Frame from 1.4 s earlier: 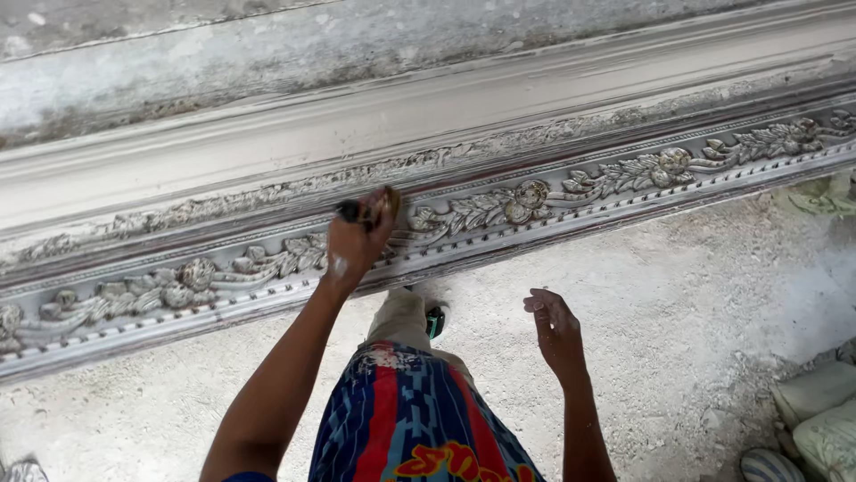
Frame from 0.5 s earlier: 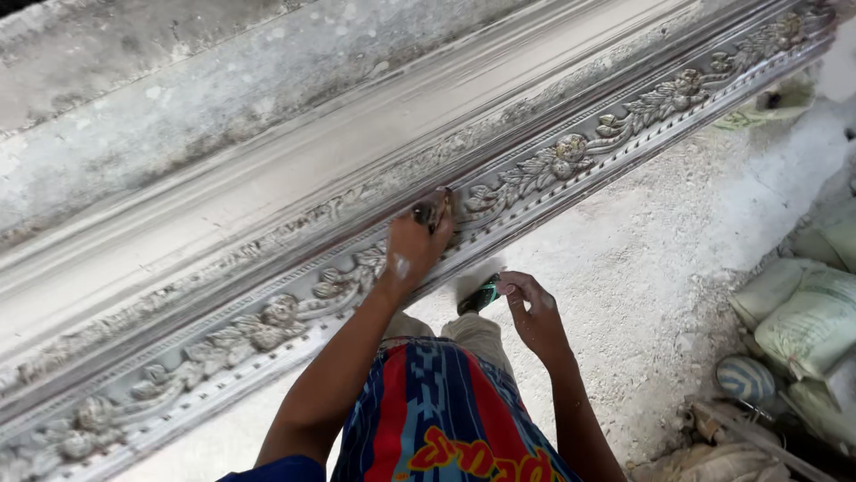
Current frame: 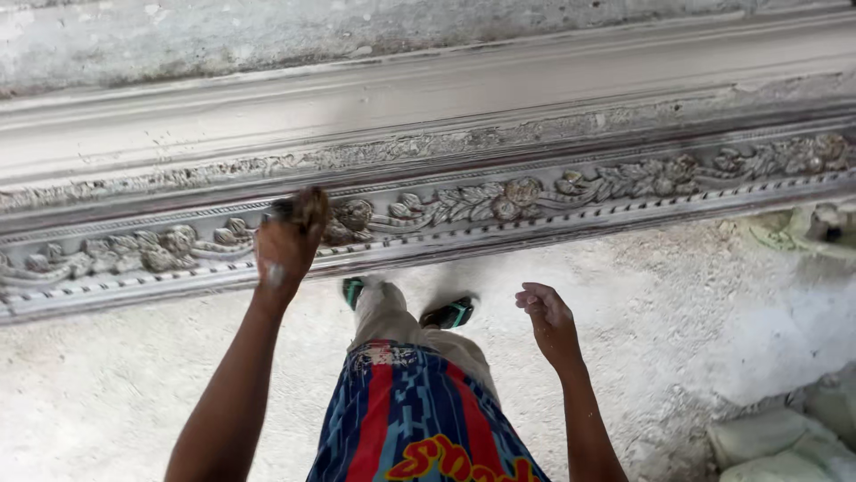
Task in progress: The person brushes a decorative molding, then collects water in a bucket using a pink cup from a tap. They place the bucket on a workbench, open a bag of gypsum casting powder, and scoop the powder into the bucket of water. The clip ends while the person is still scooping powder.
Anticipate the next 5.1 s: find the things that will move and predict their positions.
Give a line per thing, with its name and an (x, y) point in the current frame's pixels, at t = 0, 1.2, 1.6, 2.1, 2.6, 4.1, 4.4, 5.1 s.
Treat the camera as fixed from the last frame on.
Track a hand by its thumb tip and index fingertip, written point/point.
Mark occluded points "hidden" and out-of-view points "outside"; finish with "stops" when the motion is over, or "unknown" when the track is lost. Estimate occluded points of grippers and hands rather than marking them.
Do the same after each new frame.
wide yellow paintbrush with black-tipped handle: (300, 210) (552, 179) (546, 156) (638, 164) (691, 140) (753, 206) (607, 215) (288, 446)
left hand: (324, 207)/(316, 211) (563, 186)/(547, 181) (560, 170)/(541, 175) (643, 163)/(621, 162) (699, 148)/(675, 145) (754, 226)/(777, 180) (625, 215)/(611, 199) (294, 431)/(291, 426)
right hand: (530, 298)/(524, 284) (630, 253)/(623, 245) (659, 234)/(652, 225) (779, 201)/(757, 196) outside/(851, 177) outside/(841, 193) (765, 157)/(745, 153) (348, 295)/(343, 293)

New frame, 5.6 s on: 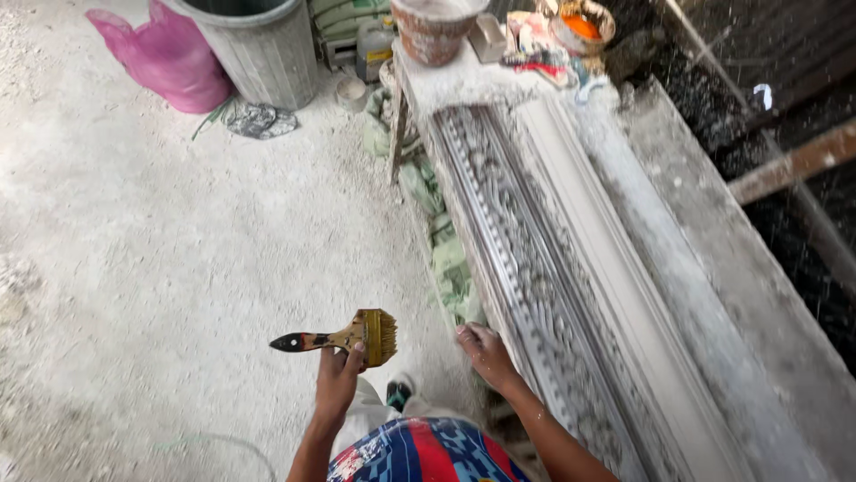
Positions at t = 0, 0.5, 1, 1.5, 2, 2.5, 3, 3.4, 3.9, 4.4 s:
wide yellow paintbrush with black-tipped handle: (345, 339) (394, 141) (550, 42) (594, 58) (603, 60) (603, 60) hidden hidden hidden hidden
plaster-coated bucket: (435, 23) (435, 23) (435, 23) (435, 23) (435, 23) (428, 30) (330, 283) outside outside outside
left hand: (359, 345)/(351, 342) (386, 159)/(388, 152) (539, 52)/(540, 54) (604, 59)/(595, 71) outside/(468, 1) (445, 3)/(430, 11) (388, 261)/(391, 239) outside/(377, 468) outside outside
right hand: (460, 330)/(458, 335) (399, 158)/(407, 148) (575, 88)/(582, 93) (511, 206)/(508, 211) (450, 115)/(448, 126) (429, 139)/(415, 146) (260, 342)/(264, 367) outside outside outside

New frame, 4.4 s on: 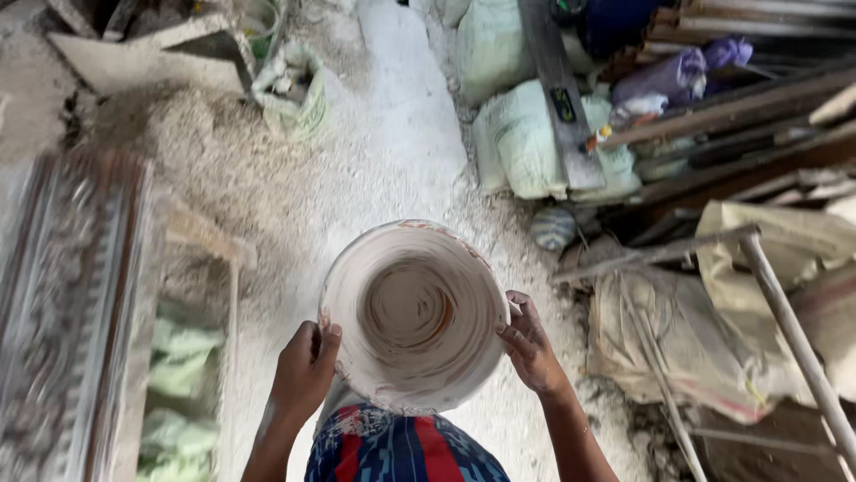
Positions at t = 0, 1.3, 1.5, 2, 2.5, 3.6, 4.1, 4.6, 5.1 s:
plaster-coated bucket: (413, 316) outside outside outside outside outside outside outside outside
left hand: (338, 328)/(327, 354) outside outside outside outside outside outside outside unknown
right hand: (499, 326)/(502, 295) outside outside outside outside outside outside outside outside

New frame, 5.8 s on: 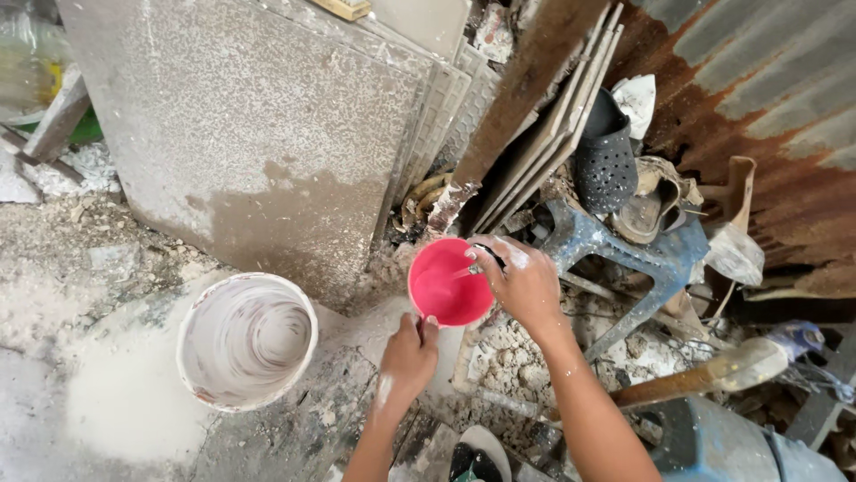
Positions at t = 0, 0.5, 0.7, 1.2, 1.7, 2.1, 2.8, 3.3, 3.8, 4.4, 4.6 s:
right hand: (471, 252)/(473, 241) (499, 253)/(483, 236) (501, 259)/(482, 239) (506, 260)/(484, 240) (508, 258)/(489, 241) (509, 262)/(487, 244) stops

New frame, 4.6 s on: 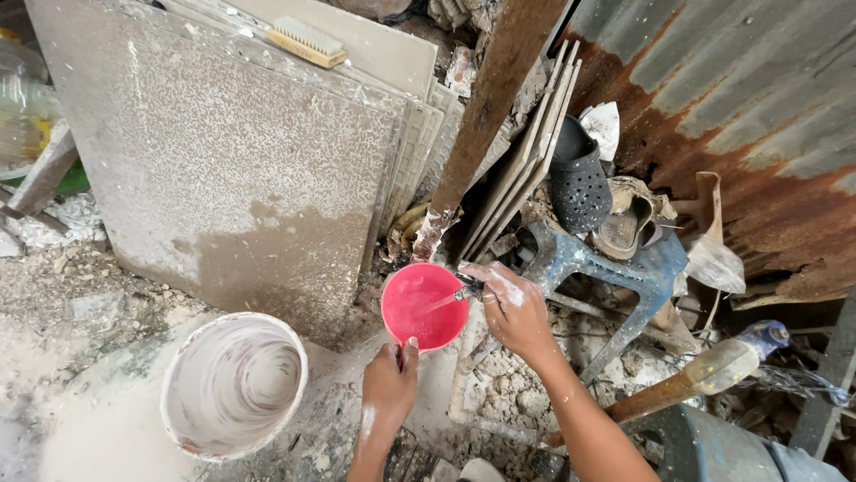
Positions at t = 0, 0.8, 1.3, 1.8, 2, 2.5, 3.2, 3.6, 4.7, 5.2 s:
metal tap with black lever: (471, 281) (469, 282) (469, 283) (468, 280) (468, 280) (466, 279) (468, 278) (468, 279) (464, 293) (485, 302)
left hand: (412, 342)/(402, 366) (406, 345)/(403, 366) (403, 348)/(404, 370) (405, 348)/(403, 369) (405, 349)/(401, 369) (404, 344)/(403, 370) (406, 345)/(401, 367) (405, 344)/(403, 367) (404, 346)/(399, 368) (392, 346)/(388, 368)
right hand: (489, 288)/(465, 268) (490, 290)/(482, 276) (490, 291)/(480, 275) (489, 288)/(475, 270) (489, 289)/(474, 271) (487, 287)/(474, 271) (487, 287)/(469, 269) (488, 289)/(485, 274) (491, 297)/(465, 287) (512, 296)/(493, 308)

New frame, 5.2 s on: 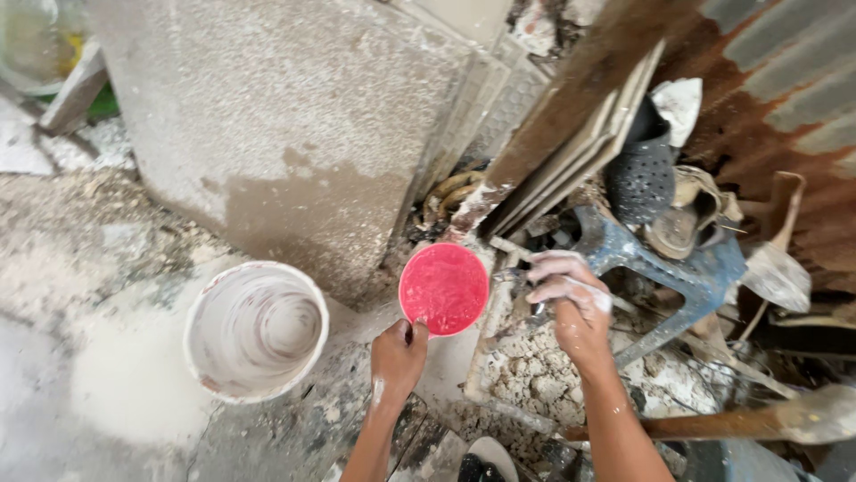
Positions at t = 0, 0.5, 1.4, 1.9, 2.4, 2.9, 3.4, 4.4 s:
pink plastic cup with handle: (443, 289) (309, 309) (229, 344) (221, 317) (469, 290) (462, 282) stops
metal tap with black lever: (539, 305) (539, 305) (539, 305) (529, 284) (521, 266) (513, 260) stops
left hand: (419, 321)/(413, 342) (291, 351)/(291, 370) (268, 371)/(255, 381) (257, 357)/(247, 358) (454, 341)/(444, 347) (456, 329)/(446, 335) (452, 327)/(446, 328) (441, 323)/(440, 335)
right hand: (561, 290)/(539, 300) (371, 361)/(365, 357) (370, 336)/(368, 337) (549, 319)/(544, 295) (508, 259)/(513, 240) (530, 251)/(523, 240) (536, 258)/(521, 240) (539, 265)/(517, 250)

